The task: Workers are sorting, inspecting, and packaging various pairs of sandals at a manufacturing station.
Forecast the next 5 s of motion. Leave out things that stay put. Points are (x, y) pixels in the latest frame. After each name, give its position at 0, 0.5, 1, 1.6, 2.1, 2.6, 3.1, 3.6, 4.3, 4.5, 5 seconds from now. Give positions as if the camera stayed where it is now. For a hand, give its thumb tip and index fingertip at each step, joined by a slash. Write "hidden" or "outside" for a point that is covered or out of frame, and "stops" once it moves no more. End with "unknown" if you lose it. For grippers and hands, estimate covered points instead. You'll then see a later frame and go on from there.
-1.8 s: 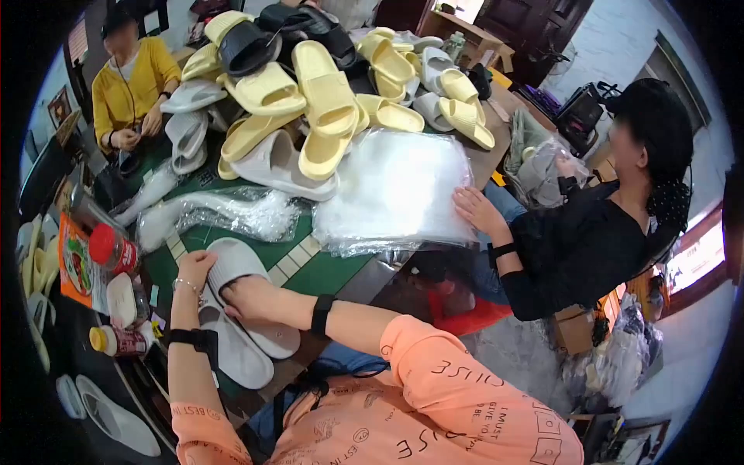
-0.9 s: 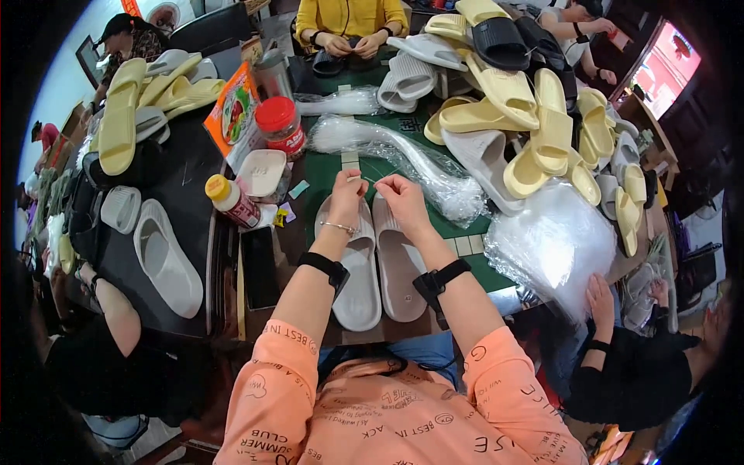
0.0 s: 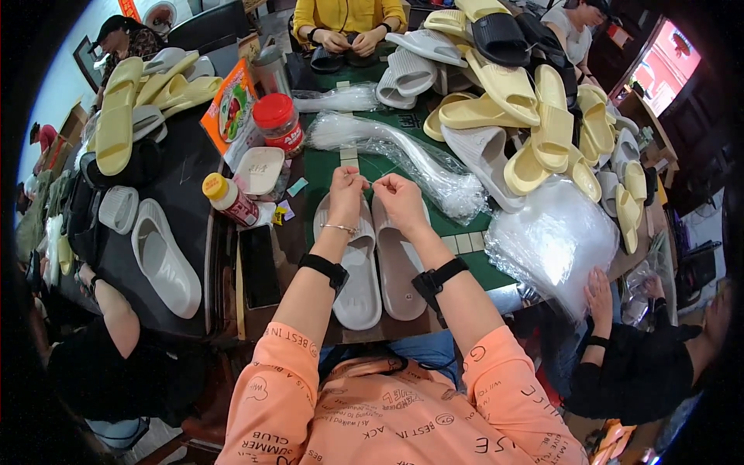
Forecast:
light gray slide sandal: (353, 271) (353, 271) (353, 271) (353, 271) (353, 269) (581, 212) (551, 226) stops
light gray slide sandal: (399, 263) (399, 263) (399, 263) (399, 263) (406, 242) (609, 201) (598, 251) (598, 251) hidden hidden hidden
light gray slide sandal: (165, 258) (165, 258) (165, 258) (165, 258) (165, 258) (165, 258) (162, 265) (148, 282) (431, 182) (425, 179) (435, 159)
yellow slide sandal: (116, 116) (116, 116) (116, 116) (116, 116) (116, 116) (116, 116) (116, 116) (116, 116) (113, 112) (94, 138) (93, 141)
yellow slide sandal: (162, 79) (162, 79) (162, 79) (162, 79) (162, 79) (162, 79) (162, 79) (162, 79) (125, 91) (104, 101) (97, 108)
thin clear plastic tie: (370, 183) (352, 178) (360, 178) hidden hidden hidden hidden hidden hidden hidden hidden
left hand: (360, 178)/(357, 170) (344, 176)/(342, 170) (350, 172)/(353, 175) (363, 180)/(366, 178) (354, 171)/(345, 154) (191, 250)/(190, 239) (149, 237)/(142, 221) (173, 225)/(145, 172) (124, 143)/(95, 132) (94, 154)/(78, 168) (96, 164)/(80, 170)
right hand: (377, 186)/(376, 189) (362, 181)/(366, 185) (370, 179)/(373, 180) (390, 186)/(394, 169) (361, 258)/(368, 253) (600, 202)/(608, 200) (575, 197)/(585, 181) (286, 328)/(267, 271) (458, 266)/(464, 222) (456, 260)/(464, 223) (440, 248)/(458, 214)

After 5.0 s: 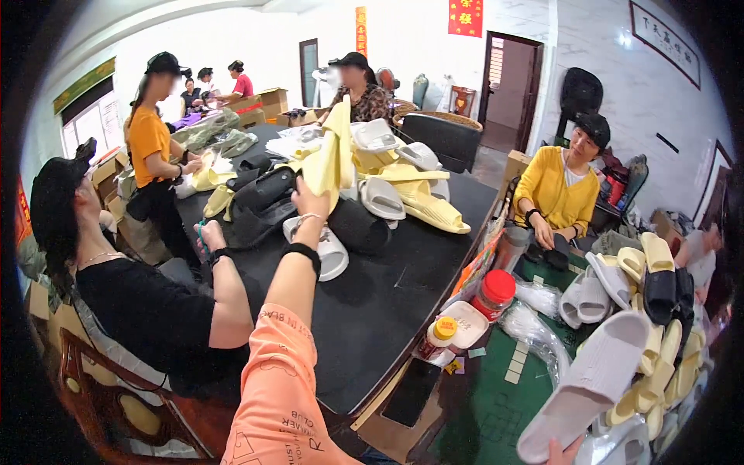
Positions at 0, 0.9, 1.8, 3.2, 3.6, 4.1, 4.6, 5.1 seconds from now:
light gray slide sandal: (587, 386) (613, 259) (615, 295) (571, 355) (578, 356) (593, 368) (499, 458) (499, 452)
light gray slide sandal: hidden (367, 183) (367, 183) (333, 154) (324, 141) (421, 135) (564, 333) (543, 426)
yellow slide sandal: (323, 163) (275, 244) (358, 317) stops
yellow slide sandal: (342, 139) (280, 191) (405, 301) stops
left hand: (319, 189)/(299, 175) (284, 317)/(255, 299) (352, 347)/(345, 311) (337, 183)/(337, 177) (334, 161)/(330, 154) (412, 175)/(416, 166) (521, 344)/(529, 344) (513, 415)/(527, 403)
right hand: (549, 444)/(572, 425) (581, 316)/(591, 304) (597, 359)/(607, 343) (556, 410)/(571, 395) (562, 409)/(576, 397) (576, 419)/(590, 403) outside/(551, 462) (511, 463)/(512, 454)

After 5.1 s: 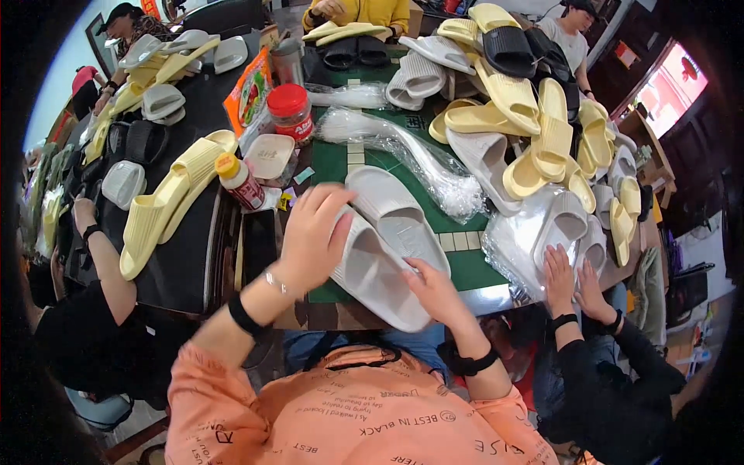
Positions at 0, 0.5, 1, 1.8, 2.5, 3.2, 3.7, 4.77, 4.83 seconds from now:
light gray slide sandal: (374, 271) (346, 240) (346, 223) (346, 223) (346, 223) (346, 223) (342, 238) (346, 245) (346, 245)
left hand: (347, 219)/(353, 196) (321, 248)/(329, 223) (368, 269)/(377, 245) (382, 280)/(389, 257) (386, 251)/(383, 258) (315, 186)/(321, 180) (337, 173)/(329, 177) (382, 174)/(378, 176) (382, 174)/(378, 177)
right hand: (407, 277)/(408, 266) (430, 269)/(437, 260) (487, 211)/(493, 211) (478, 276)/(479, 278) (415, 291)/(418, 292) (386, 287)/(383, 298) (331, 221)/(328, 226) (390, 234)/(388, 228) (385, 228)/(385, 223)

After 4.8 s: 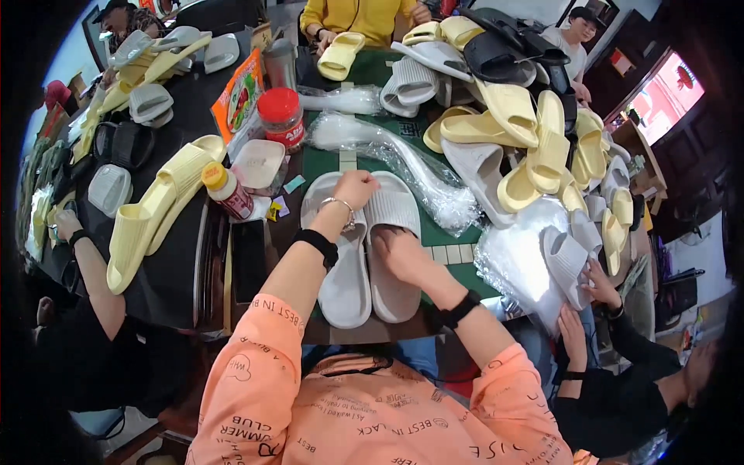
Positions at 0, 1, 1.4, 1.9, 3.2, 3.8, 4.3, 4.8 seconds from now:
light gray slide sandal: (341, 256) (341, 256) (341, 256) (341, 256) (341, 256) (341, 256) (342, 257) (561, 172)
light gray slide sandal: (393, 246) (390, 255) (390, 255) (390, 255) (390, 255) (390, 255) (388, 238) (588, 162)
left hand: (379, 185)/(374, 187) (362, 172)/(365, 171) (356, 170)/(362, 169) (352, 172)/(360, 174) (354, 175)/(355, 178) (347, 178)/(348, 181) (357, 177)/(355, 162) (317, 259)/(321, 253)
right hand: (381, 242)/(381, 237) (374, 175)/(372, 173) (374, 173)/(374, 174) (367, 179)/(368, 179) (366, 181)/(364, 181) (376, 188)/(378, 184) (347, 252)/(347, 233) (579, 188)/(589, 179)

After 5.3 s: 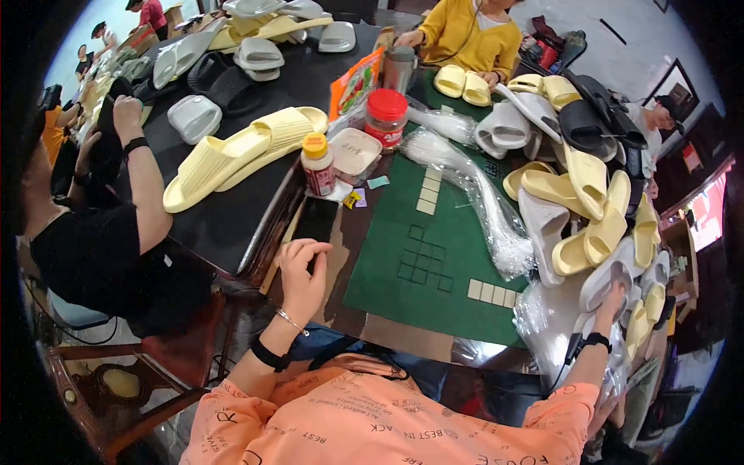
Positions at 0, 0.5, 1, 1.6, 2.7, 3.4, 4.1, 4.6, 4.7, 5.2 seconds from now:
light gray slide sandal: (607, 279) (590, 297) (608, 280) stops
light gray slide sandal: (628, 279) (610, 302) (607, 329) stops
yellow slide sandal: (215, 166) (217, 163) (234, 95) (495, 298) (417, 256) (403, 244) (398, 243) (408, 247) stops
yellow slide sandal: (279, 136) (283, 132) (287, 42) (561, 328) (465, 268) (458, 270) stops
left hand: (322, 254)/(327, 249) (242, 161)/(242, 147) (229, 157)/(215, 145) (466, 308)/(482, 303) (400, 242)/(391, 210) (428, 249)/(420, 230) (427, 246)/(422, 230) (437, 248)/(418, 238) stops
right hand: (616, 282)/(620, 279) (602, 297)/(615, 289) (540, 277)/(571, 249) (516, 330)/(539, 314) (477, 276)/(487, 276) (440, 227)/(451, 212) (435, 217)/(453, 196) (290, 400)/(270, 394) (349, 354)/(328, 345) (533, 275)/(534, 278)

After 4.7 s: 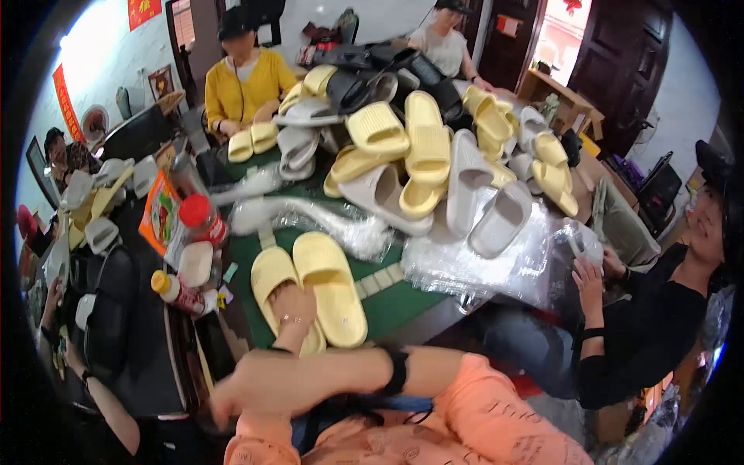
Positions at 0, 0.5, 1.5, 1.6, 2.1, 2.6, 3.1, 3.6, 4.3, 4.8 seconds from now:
thin clear plastic tie: hidden (389, 233) hidden hidden (403, 381) hidden hidden hidden (323, 297) (317, 295)
left hand: (304, 286)/(288, 291) (304, 284)/(291, 293) (302, 286)/(288, 292) (300, 285)/(286, 292) (300, 285)/(289, 300) (297, 288)/(281, 293) (304, 286)/(291, 297) (314, 289)/(297, 292) (319, 297)/(314, 292) (296, 276)/(295, 278)
right hand: (245, 415)/(231, 418) (394, 238)/(400, 239) (428, 369)/(434, 358) (346, 430)/(349, 423) (512, 404)/(497, 415) (321, 313)/(311, 292) (320, 317)/(315, 291) (330, 301)/(330, 305) stops

